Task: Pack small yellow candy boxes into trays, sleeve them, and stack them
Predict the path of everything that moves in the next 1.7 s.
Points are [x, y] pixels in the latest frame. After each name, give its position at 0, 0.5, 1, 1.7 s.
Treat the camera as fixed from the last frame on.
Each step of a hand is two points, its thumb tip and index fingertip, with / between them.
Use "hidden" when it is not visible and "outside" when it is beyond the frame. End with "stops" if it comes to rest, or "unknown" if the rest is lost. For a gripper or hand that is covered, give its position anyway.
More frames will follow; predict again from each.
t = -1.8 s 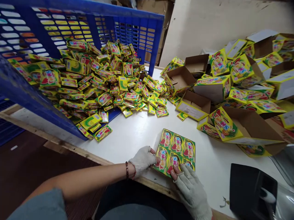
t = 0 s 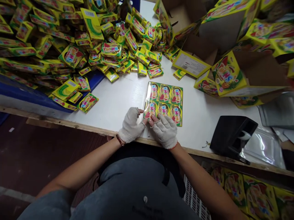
filled candy tray with clear sleeve: [164, 105] [164, 97] [169, 93] [169, 96]
left hand: [148, 118]/[145, 116] [156, 115]/[154, 119] [162, 112]/[159, 115] [156, 116]/[159, 116]
right hand: [153, 125]/[147, 121] [261, 152]/[251, 149] [250, 156]/[238, 156] [171, 116]/[169, 123]

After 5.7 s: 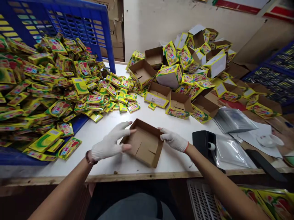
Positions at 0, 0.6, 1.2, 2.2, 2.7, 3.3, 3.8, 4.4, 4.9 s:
small yellow candy box: [152, 106] [148, 102] [138, 114] outside hidden hidden hidden hidden [131, 155]
small yellow candy box: hidden hidden [126, 119] hidden hidden hidden hidden hidden [111, 138]
small yellow candy box: hidden hidden [125, 114] hidden hidden hidden hidden hidden [122, 124]
left hand: [129, 154]/[133, 138] [129, 103]/[127, 99] [127, 124]/[124, 115] unknown

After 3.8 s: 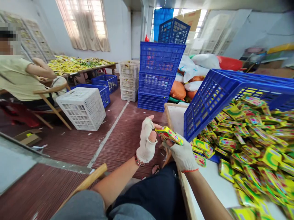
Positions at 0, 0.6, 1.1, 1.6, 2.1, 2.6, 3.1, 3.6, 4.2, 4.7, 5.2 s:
small yellow candy box: [169, 135] [177, 138] outside outside outside stops
small yellow candy box: hidden hidden [270, 206] [265, 207] outside outside outside stops
small yellow candy box: hidden hidden [276, 215] [276, 215] [265, 209] [255, 204] outside outside outside outside outside
small yellow candy box: hidden hidden outside outside outside outside outside outside outside outside [263, 211]
left hand: [150, 132]/[158, 128] [177, 139]/[171, 132] [249, 213]/[251, 205] [258, 211]/outside outside [261, 215]/[259, 199] outside outside outside outside [264, 212]/[258, 202]
right hand: [164, 141]/[166, 135] [177, 147]/[178, 139] outside outside outside outside outside outside outside outside outside

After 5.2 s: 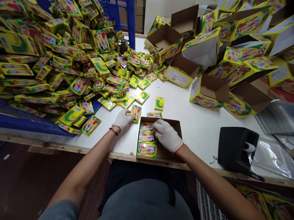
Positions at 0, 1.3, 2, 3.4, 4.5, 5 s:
small yellow candy box: [136, 114] [170, 154] stops
small yellow candy box: [142, 97] [163, 108] hidden [172, 140] stops
small yellow candy box: [154, 115] hidden [160, 116] [172, 123] [176, 130] [174, 129]
left hand: [136, 116]/[132, 113] [155, 108]/[161, 109] [156, 117]/[156, 115] [169, 125]/[168, 122] [173, 144]/[178, 134] [172, 135]/[171, 133]
right hand: [154, 130]/[150, 129] [166, 114]/[162, 111] unknown

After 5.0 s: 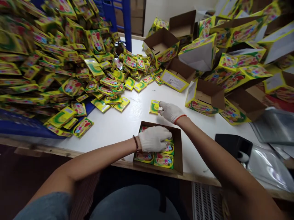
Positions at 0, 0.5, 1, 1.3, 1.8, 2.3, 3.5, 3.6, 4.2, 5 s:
small yellow candy box: [155, 107] [154, 109] [149, 134] [145, 151] [145, 157] stops
small yellow candy box: [122, 104] [125, 101] [131, 107] [143, 117] [150, 135] [146, 146] [146, 142] stops
small yellow candy box: [83, 127] [83, 127] [83, 127] [83, 127] [83, 127] [88, 129] [147, 131] stops
small yellow candy box: [62, 117] [62, 117] [62, 117] [62, 117] [62, 117] [62, 117] [123, 121] [139, 128] [163, 162] [165, 160]
small yellow candy box: [101, 105] [101, 105] [101, 105] [101, 105] [101, 105] [101, 105] [101, 105] [101, 105] [98, 106] [151, 127]
left hand: [165, 142]/[164, 138] [126, 109]/[124, 105] [129, 111]/[129, 106] [139, 120]/[139, 113] [146, 134]/[152, 129] [90, 134]/[86, 129] [120, 121]/[120, 122] [137, 130]/[135, 129] [120, 117]/[118, 111] [153, 124]/[150, 134]
right hand: [160, 112]/[160, 108] [153, 110]/[153, 100] unknown

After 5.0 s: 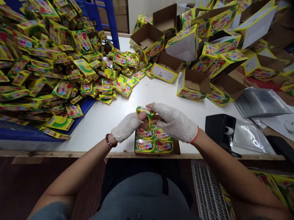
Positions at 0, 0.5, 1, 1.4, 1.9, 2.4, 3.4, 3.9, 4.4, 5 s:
small yellow candy box: [146, 115] [161, 132] [160, 133] [160, 133] [160, 133] [160, 133] hidden hidden hidden hidden
small yellow candy box: [123, 89] [123, 89] [135, 90] [156, 109] [161, 123] [158, 123] [160, 125] hidden hidden hidden
small yellow candy box: hidden hidden hidden hidden hidden [97, 89] [142, 147] stops
small yellow candy box: hidden hidden hidden hidden hidden hidden [110, 97] [127, 115] [148, 115] [146, 128]
small yellow candy box: hidden hidden hidden hidden hidden hidden [110, 104] [103, 119] [115, 114] [118, 114]
left hand: [147, 112]/[146, 123] [140, 101]/[136, 97] [132, 93]/[130, 93] [147, 113]/[150, 109] [154, 133]/[156, 128] [105, 94]/[107, 90] [115, 92]/[110, 93] [131, 122]/[127, 99] [140, 121]/[143, 114] [119, 121]/[114, 110]
right hand: [156, 119]/[146, 108] [168, 127]/[164, 127] [164, 130]/[162, 131] [165, 113]/[160, 108] [165, 121]/[164, 122] [162, 130]/[155, 125] [146, 145]/[147, 148] [144, 122]/[142, 120] unknown

